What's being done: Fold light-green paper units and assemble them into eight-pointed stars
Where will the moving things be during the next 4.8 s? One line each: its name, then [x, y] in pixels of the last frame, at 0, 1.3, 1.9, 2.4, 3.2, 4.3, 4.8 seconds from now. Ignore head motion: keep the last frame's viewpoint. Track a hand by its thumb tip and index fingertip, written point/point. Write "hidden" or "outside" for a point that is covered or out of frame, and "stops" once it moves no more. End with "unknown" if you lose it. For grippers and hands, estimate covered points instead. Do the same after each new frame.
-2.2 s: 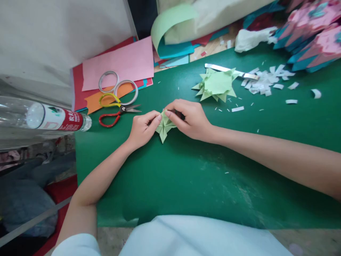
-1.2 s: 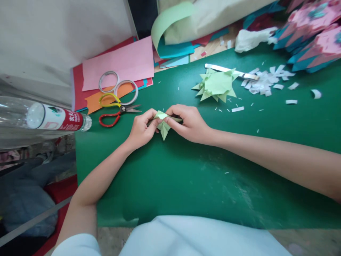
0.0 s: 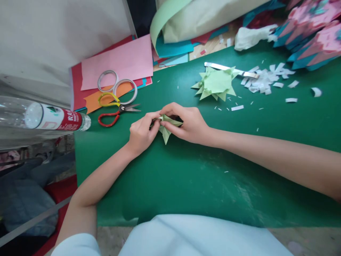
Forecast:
light-green four-pointed folded paper unit: [166, 127] [165, 125] [168, 126] [171, 130] stops
left hand: [158, 119]/[161, 118] [158, 117]/[158, 118] [163, 117]/[159, 119] [164, 122]/[161, 123] [166, 126]/[160, 127] [168, 129]/[162, 126] [162, 120]/[162, 124]
right hand: [163, 122]/[162, 117] [160, 121]/[162, 125] [164, 122]/[171, 127] [167, 125]/[173, 129] [169, 127]/[172, 131] [168, 126]/[177, 129] [168, 126]/[172, 130]

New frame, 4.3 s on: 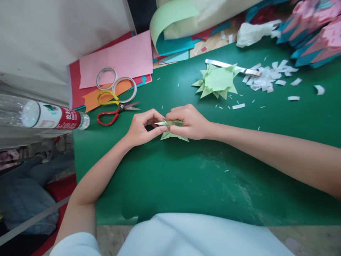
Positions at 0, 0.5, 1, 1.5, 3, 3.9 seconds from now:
light-green four-pointed folded paper unit: [172, 130] [170, 129] [171, 130] [170, 131] [166, 128] [165, 121]
left hand: [167, 128]/[162, 124] [162, 118]/[162, 123] [169, 130]/[161, 119] [166, 125]/[162, 127] [164, 124]/[159, 114] [164, 117]/[158, 117]
right hand: [167, 125]/[177, 128] [168, 124]/[172, 128] [165, 126]/[175, 129] [168, 126]/[172, 131] [162, 123]/[169, 127] [161, 119]/[167, 119]

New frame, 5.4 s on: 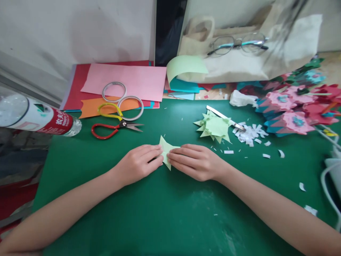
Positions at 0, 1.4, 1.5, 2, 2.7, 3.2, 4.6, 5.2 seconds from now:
left hand: [161, 160]/[164, 158] [164, 161]/[165, 161] [165, 162]/[165, 162] [163, 160]/[162, 163] [165, 161]/[161, 168] [164, 159]/[162, 165] [162, 160]/[165, 154] [169, 166]/[165, 150]
right hand: [175, 164]/[170, 162] [173, 160]/[173, 162] [174, 159]/[173, 161] [172, 164]/[172, 163] [172, 160]/[172, 162] [172, 159]/[172, 162] [173, 158]/[171, 153] [179, 157]/[171, 153]

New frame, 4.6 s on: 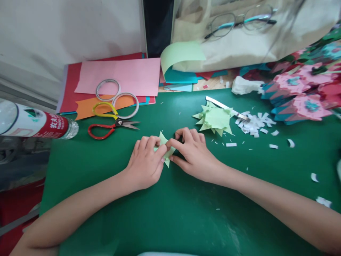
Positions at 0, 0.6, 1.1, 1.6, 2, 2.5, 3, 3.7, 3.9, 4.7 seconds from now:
left hand: [161, 157]/[164, 151] [168, 163]/[164, 147] [160, 159]/[164, 149] [160, 158]/[162, 160] [163, 164]/[163, 164] [163, 163]/[162, 165] [161, 160]/[158, 165] [162, 159]/[161, 159] stops
right hand: [172, 154]/[169, 149] [177, 153]/[169, 150] [174, 153]/[169, 153] [172, 160]/[170, 158] [171, 164]/[169, 161] [170, 164]/[172, 162] [170, 164]/[171, 162] [169, 156]/[171, 160] stops

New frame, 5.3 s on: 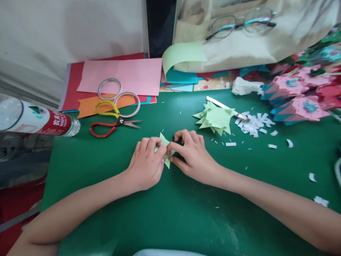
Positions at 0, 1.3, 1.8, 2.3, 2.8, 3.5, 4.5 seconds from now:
left hand: [161, 158]/[164, 153] [156, 160]/[170, 149] [161, 160]/[166, 153] [163, 163]/[162, 162] [165, 164]/[165, 164] [164, 160]/[163, 163] [164, 160]/[165, 160]
right hand: [172, 154]/[169, 153] [181, 157]/[170, 156] [179, 162]/[171, 161] [175, 164]/[172, 161] [174, 166]/[172, 163] [172, 165]/[174, 164] [171, 156]/[172, 159]

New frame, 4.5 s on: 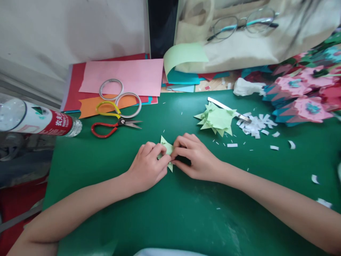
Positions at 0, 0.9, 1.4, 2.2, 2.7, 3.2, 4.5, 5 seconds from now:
left hand: [165, 161]/[166, 160] [163, 160]/[165, 154] [162, 161]/[165, 159] [160, 158]/[163, 157] [163, 156]/[160, 153] [163, 157]/[163, 156] [165, 160]/[166, 161] [167, 160]/[165, 162]
right hand: [172, 157]/[173, 160] [174, 156]/[172, 154] [175, 158]/[172, 156] [183, 151]/[174, 152] [176, 152]/[171, 153] [179, 156]/[174, 155] [175, 163]/[175, 161] [176, 162]/[176, 161]

